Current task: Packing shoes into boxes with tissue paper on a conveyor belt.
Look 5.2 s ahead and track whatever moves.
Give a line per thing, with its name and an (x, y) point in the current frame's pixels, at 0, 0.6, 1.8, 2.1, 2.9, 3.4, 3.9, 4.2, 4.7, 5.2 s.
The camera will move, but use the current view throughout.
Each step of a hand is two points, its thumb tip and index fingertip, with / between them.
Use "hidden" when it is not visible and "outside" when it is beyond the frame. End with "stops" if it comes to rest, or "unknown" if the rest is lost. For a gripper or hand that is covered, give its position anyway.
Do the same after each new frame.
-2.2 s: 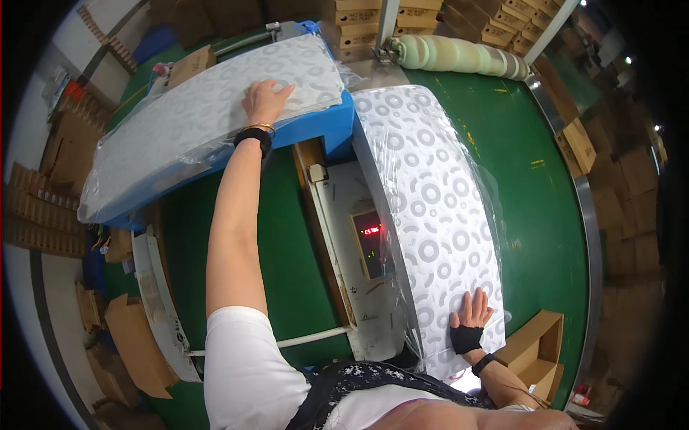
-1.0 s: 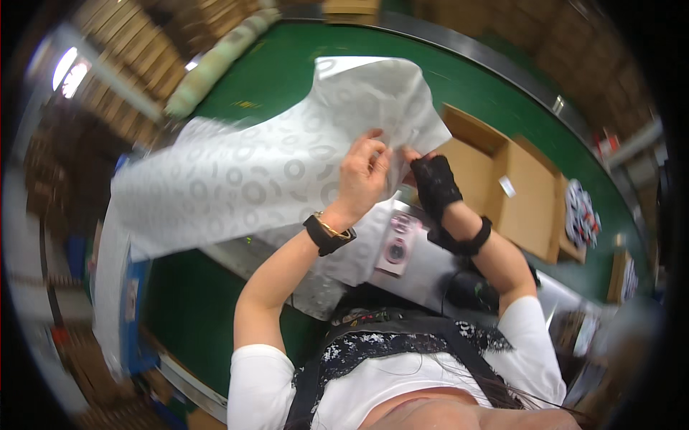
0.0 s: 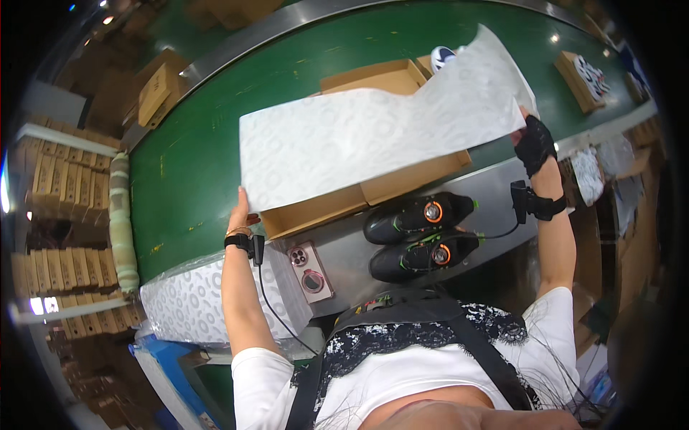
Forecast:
patterned white tissue sheet: (382, 129) (386, 116) (271, 130) (285, 129) (272, 134) (296, 133) (298, 127) (313, 115) (299, 128) (313, 127)
black sneaker with green and orange trim: (423, 257) (428, 257) (291, 182) (291, 182) (280, 161) (269, 160) (292, 179) (286, 156) (293, 192) hidden
left hand: (246, 183)/(256, 199) (253, 203)/(257, 203) (261, 222)/(261, 228) (253, 220)/(257, 225) (237, 223)/(242, 228) (231, 216)/(229, 217) (275, 194)/(269, 192) (257, 188)/(245, 188) (273, 189)/(269, 176) (309, 191)/(302, 173)
right hand: (531, 112)/(524, 111) (477, 252)/(474, 224) (346, 212)/(336, 191) (467, 262)/(454, 241) (303, 160)/(308, 154) (292, 166)/(301, 155) (288, 165)/(297, 162) (304, 163)/(311, 147) (295, 195)/(294, 173) (455, 211)/(474, 184)

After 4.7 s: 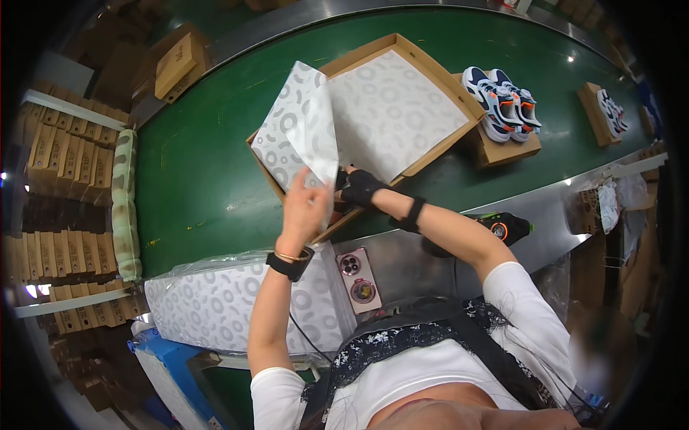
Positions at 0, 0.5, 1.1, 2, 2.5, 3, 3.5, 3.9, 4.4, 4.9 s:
patterned white tissue sheet: (361, 124) (366, 123) (309, 148) (309, 148) hidden hidden hidden hidden hidden hidden
brown cardboard shoebox: (364, 134) (364, 134) (364, 134) (357, 144) (354, 160) (403, 163) (210, 337) (278, 410) outside hidden
black sneaker with green and orange trim: (490, 231) (479, 234) (403, 124) hidden hidden hidden hidden hidden hidden hidden
white and navy sneaker: (488, 104) (488, 104) (488, 104) (488, 104) (488, 104) (488, 104) (488, 104) (508, 130) (530, 242) (494, 262)
white and navy sneaker: (515, 105) (515, 105) (515, 105) (515, 105) (515, 105) (515, 105) (515, 105) (532, 146) (563, 230) (537, 256)
left hand: (325, 187)/(319, 171) (354, 191)/(345, 170) (379, 208)/(341, 180) (294, 183)/(306, 180) (308, 192)/(313, 194) (296, 179)/(323, 167) (232, 396)/(220, 370) (270, 417)/(275, 402) (416, 257)/(407, 234) (481, 207)/(474, 200)
right hand: (340, 194)/(338, 169) (499, 231)/(518, 207) (387, 182)/(381, 147) (435, 178)/(429, 158) (414, 194)/(395, 180) (470, 119)/(463, 92) (486, 143)/(485, 112) (502, 126)/(511, 122) (536, 237)/(532, 213) (513, 270)/(511, 244)

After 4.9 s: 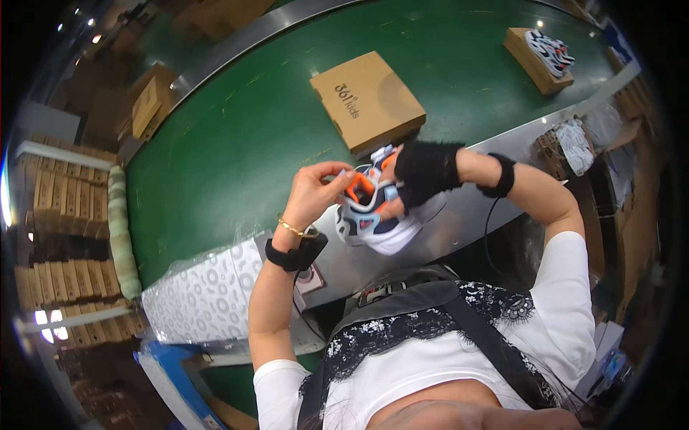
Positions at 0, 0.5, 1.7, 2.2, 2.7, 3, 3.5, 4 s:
white and navy sneaker: (371, 218) (392, 236) (399, 237) stops
brown cardboard shoebox: (368, 102) (363, 107) (419, 94) (399, 100) (436, 93) (419, 100) (415, 107) (411, 108)
small white sachet: hidden hidden hidden (507, 112) (369, 141) stops
left hand: (347, 171)/(349, 169) (342, 133)/(334, 130) (395, 150)/(385, 138) (381, 168)/(372, 171) (339, 186)/(332, 177) (223, 288)/(216, 287) (243, 287)/(230, 280) (242, 281)/(239, 278)
right hand: (389, 221)/(397, 199) (418, 235)/(410, 228) (545, 149)/(543, 147) (561, 120)/(559, 121) (419, 102)/(420, 91) (398, 158)/(398, 147) (397, 173)/(401, 162) (389, 176)/(389, 166)

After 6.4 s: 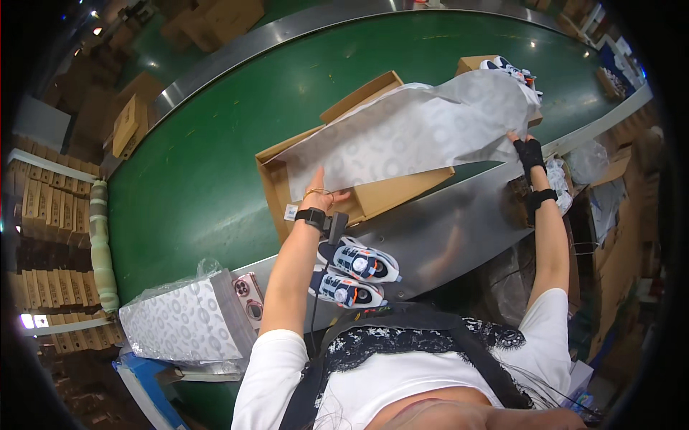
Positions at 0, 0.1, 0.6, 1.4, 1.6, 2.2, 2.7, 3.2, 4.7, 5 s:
white and navy sneaker: (347, 291) (347, 291) (347, 291) (293, 183) (338, 154) (375, 122) hidden hidden hidden hidden
brown cardboard shoebox: (361, 193) (361, 193) (361, 193) (361, 193) (361, 193) (361, 193) (361, 193) (361, 193) (271, 169) (275, 183)
patterned white tissue sheet: (409, 131) (398, 127) (318, 142) (301, 162) (324, 148) (308, 167) (299, 151) (334, 145) (265, 186) hidden
left hand: (319, 169)/(328, 179) (314, 172)/(317, 174) (250, 209)/(248, 213) (276, 229)/(275, 235) (295, 219)/(292, 227) (294, 223)/(294, 230) (314, 217)/(304, 215) (330, 204)/(324, 200) (263, 200)/(275, 201) (259, 220)/(269, 226)
right hand: (511, 131)/(515, 134) (519, 131)/(511, 141) (425, 246)/(422, 237) (317, 217)/(320, 216) (344, 188)/(354, 183) (382, 133)/(382, 135) (310, 191)/(317, 191) (378, 198)/(380, 176) (340, 197)/(335, 175) (323, 211)/(306, 200)

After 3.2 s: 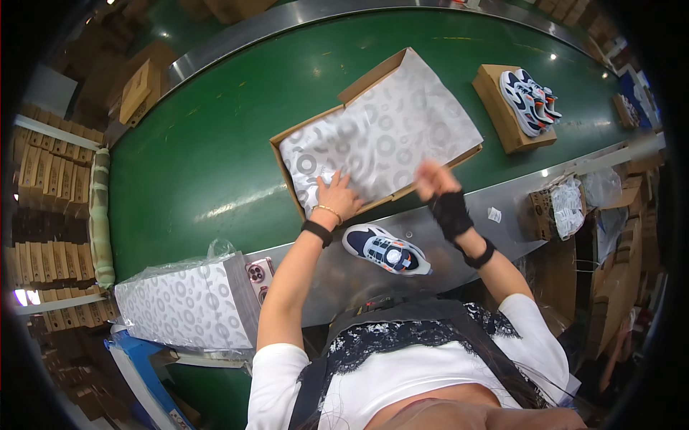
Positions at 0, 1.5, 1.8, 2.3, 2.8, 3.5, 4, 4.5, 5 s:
brown cardboard shoebox: (375, 134) (318, 152) (311, 168) (278, 180) (226, 325) (207, 424) stops
brown cardboard shoebox: (509, 113) (509, 113) (509, 113) (509, 113) (498, 113) (442, 155) (421, 156) stops
white and navy sneaker: (521, 104) (521, 104) (521, 104) (521, 104) (500, 103) (424, 147) (408, 159) (372, 288) (359, 278)
white and navy sneaker: (539, 98) (539, 98) (539, 98) (539, 98) (520, 99) (460, 140) (446, 140) (392, 261) (355, 240)
patterned white tissue sheet: (375, 134) (296, 167) hidden hidden hidden hidden hidden hidden hidden
left hand: (362, 193)/(354, 188) (292, 181)/(304, 183) (284, 201)/(291, 208) (260, 211)/(281, 196) (249, 224)/(265, 211) (302, 290)/(302, 284) (306, 295)/(302, 290) (338, 240)/(340, 238) (358, 259)/(348, 247)
right hand: (415, 193)/(419, 172) (372, 188)/(370, 164) (351, 199)/(336, 186) (376, 181)/(365, 154) (488, 131)/(488, 143) (428, 194)/(430, 184) (414, 180)/(419, 160) (383, 278)/(377, 253) (393, 281)/(388, 269)

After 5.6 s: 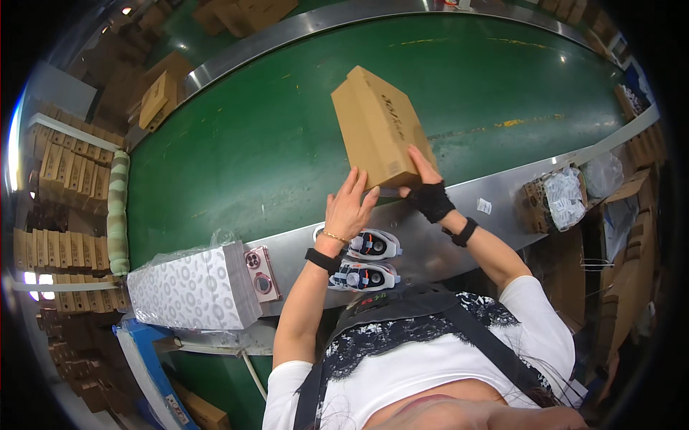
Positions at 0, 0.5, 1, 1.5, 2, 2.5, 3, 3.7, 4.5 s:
brown cardboard shoebox: (382, 129) (390, 140) (374, 141) stops
white and navy sneaker: (363, 276) (363, 276) (363, 276) (363, 276) (363, 276) (363, 276) (363, 276) (347, 279) (308, 168)
small white sachet: (484, 206) (476, 217) (375, 177) (375, 177) (375, 177) hidden hidden hidden hidden
patterned white tissue sheet: hidden (181, 298) (181, 298) (188, 299) (183, 302) (210, 203) (327, 143) (370, 150) (352, 132)
left hand: (373, 194)/(356, 174) (331, 212)/(328, 216) (213, 277)/(216, 276) (203, 287)/(194, 284) (169, 302)/(168, 302) (221, 187)/(227, 183) (311, 171)/(291, 159) (296, 190)/(300, 198) (279, 163)/(288, 165)
right hand: (401, 189)/(408, 153) (479, 211)/(482, 205) (371, 190)/(366, 169) (348, 251)/(337, 234) (347, 260)/(337, 246) (294, 243)/(295, 184) (460, 125)/(475, 109) (385, 276)/(383, 272) (313, 188)/(327, 189)

